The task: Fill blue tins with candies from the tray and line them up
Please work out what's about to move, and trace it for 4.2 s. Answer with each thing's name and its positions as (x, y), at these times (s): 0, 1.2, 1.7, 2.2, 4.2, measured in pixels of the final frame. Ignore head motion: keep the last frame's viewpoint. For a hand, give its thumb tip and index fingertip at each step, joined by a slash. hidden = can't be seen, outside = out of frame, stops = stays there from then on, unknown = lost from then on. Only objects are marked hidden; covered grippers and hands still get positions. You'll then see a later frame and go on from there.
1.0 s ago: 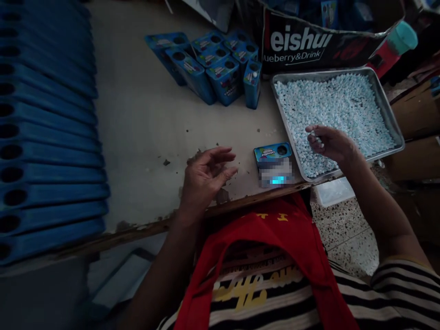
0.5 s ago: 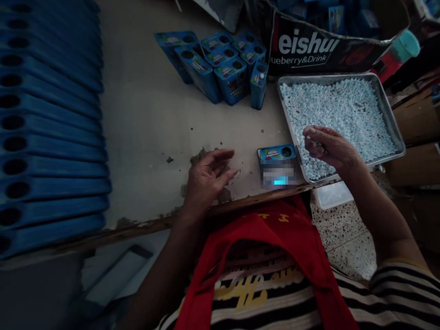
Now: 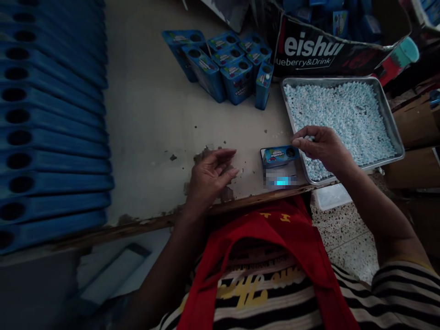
blue candy tin: (280, 158) (280, 158) (282, 153) (137, 194) (93, 220)
blue candy tin: (206, 72) (206, 72) (206, 72) (206, 72) (294, 157)
handful of pale blue candies: (307, 139) (334, 132) (326, 140) hidden (331, 143)
left hand: (239, 169)/(233, 153) (257, 161)/(246, 144) (287, 162)/(295, 139) (147, 196)/(153, 175) (283, 166)/(303, 150)
right hand: (283, 141)/(293, 144) (324, 116)/(329, 116) (323, 130)/(324, 124) (318, 129)/(319, 123) (324, 132)/(326, 131)

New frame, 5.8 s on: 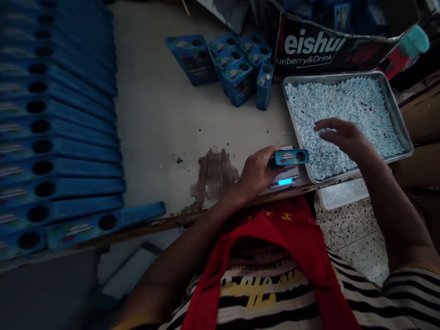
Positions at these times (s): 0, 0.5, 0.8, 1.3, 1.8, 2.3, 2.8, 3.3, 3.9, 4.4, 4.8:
blue candy tin: (289, 159) (324, 98) (329, 97) (322, 103) (290, 122) (288, 160) (289, 158) (289, 158) (289, 158) (282, 154) (124, 168)
handful of pale blue candies: hidden hidden (310, 122) (309, 125) (314, 121) (321, 120) (322, 119) (330, 133) hidden hidden hidden
left hand: (283, 167)/(282, 153) (306, 90)/(316, 94) (312, 93)/(316, 97) (304, 98)/(312, 100) (285, 136)/(267, 119) (283, 171)/(263, 150) (260, 166)/(240, 147) (248, 168)/(232, 150) (269, 168)/(259, 151) (278, 159)/(282, 145) (155, 164)/(134, 147)
right hand: (315, 135)/(323, 129) (322, 90)/(315, 101) (319, 102)/(313, 106) (314, 109)/(315, 111) (311, 113)/(313, 107) (318, 110)/(321, 106) (314, 104)/(318, 105) (321, 117)/(325, 121) (310, 131)/(318, 138) (314, 133)/(313, 129) (279, 78)/(272, 76)

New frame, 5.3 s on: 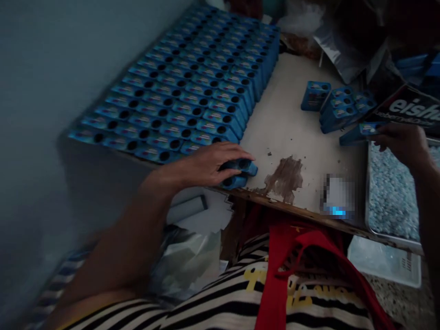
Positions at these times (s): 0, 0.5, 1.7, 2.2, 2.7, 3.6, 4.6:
blue candy tin: (360, 134) (357, 191) (362, 193) (361, 190) (362, 191) (367, 194) (370, 174)
left hand: (241, 171)/(251, 162) (248, 172)/(253, 161) (345, 179)/(344, 174) (352, 186)/(355, 182) (351, 185)/(358, 186) (356, 183)/(361, 184) (357, 173)/(363, 164)
right hand: (367, 132)/(371, 139) (359, 197)/(357, 197) (390, 199)/(396, 199) (386, 198)/(388, 195) (397, 194)/(393, 195) (390, 199)/(389, 196) (404, 158)/(395, 164)

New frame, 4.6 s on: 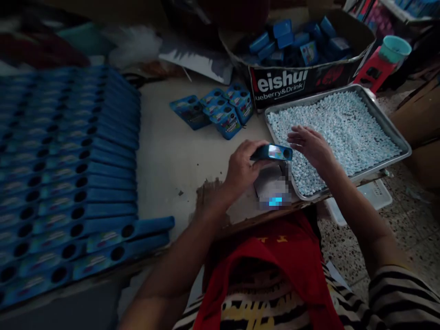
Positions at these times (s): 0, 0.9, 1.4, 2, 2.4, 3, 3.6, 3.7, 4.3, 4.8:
blue candy tin: (272, 153) (284, 125) (286, 126) (268, 164) (263, 172) stops
handful of pale blue candies: hidden (291, 144) (290, 143) (296, 143) (301, 139) (299, 135) (306, 132) (311, 132) hidden hidden
left hand: (270, 156)/(270, 146) (276, 121)/(281, 117) (278, 122)/(286, 123) (269, 169)/(256, 160) (234, 153)/(225, 149) (218, 142)/(213, 145) (262, 111)/(263, 109) (279, 110)/(285, 106) (222, 168)/(222, 164) (224, 177)/(225, 169)
right hand: (294, 122)/(294, 130) (297, 131)/(293, 132) (296, 129)/(291, 131) (290, 133)/(290, 129) (294, 130)/(296, 127) (293, 123)/(294, 124) (300, 123)/(307, 123) (303, 122)/(311, 122) (264, 162)/(272, 159) (268, 166)/(271, 160)

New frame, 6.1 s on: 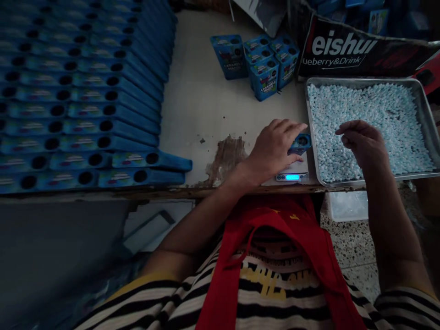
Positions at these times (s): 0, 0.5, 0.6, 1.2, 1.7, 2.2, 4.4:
blue candy tin: (299, 143) (309, 124) (308, 114) (308, 118) (306, 120) (305, 119) (171, 136)
left hand: (294, 155)/(303, 128) (296, 125)/(309, 120) (297, 118)/(312, 114) (300, 121)/(311, 116) (296, 123)/(310, 115) (295, 124)/(309, 117) (188, 150)/(184, 122)
right hand: (340, 133)/(342, 129) (328, 105)/(322, 119) (326, 100)/(319, 116) (316, 125)/(319, 116) (313, 126)/(320, 117) (312, 124)/(312, 123) (335, 159)/(340, 141)

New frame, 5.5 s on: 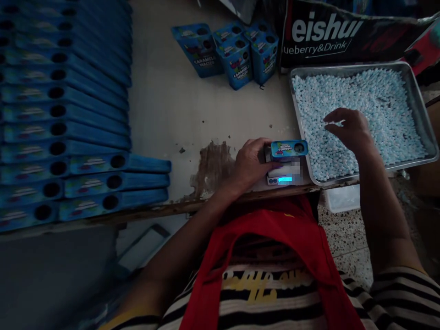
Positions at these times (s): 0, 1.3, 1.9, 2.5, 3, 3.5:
blue candy tin: (287, 150) (328, 94) (280, 133) (283, 153) stops
handful of pale blue candies: hidden (321, 117) (329, 118) (340, 112) (341, 110) (335, 111)
left hand: (276, 163)/(272, 144) (319, 80)/(329, 80) (275, 145)/(261, 134) (253, 155)/(237, 137) (249, 151)/(241, 141) (266, 163)/(247, 137)
right hand: (327, 126)/(326, 121) (331, 107)/(329, 105) (327, 107)/(331, 102) (335, 102)/(339, 98) (338, 99)/(336, 99) (333, 96)/(331, 100)

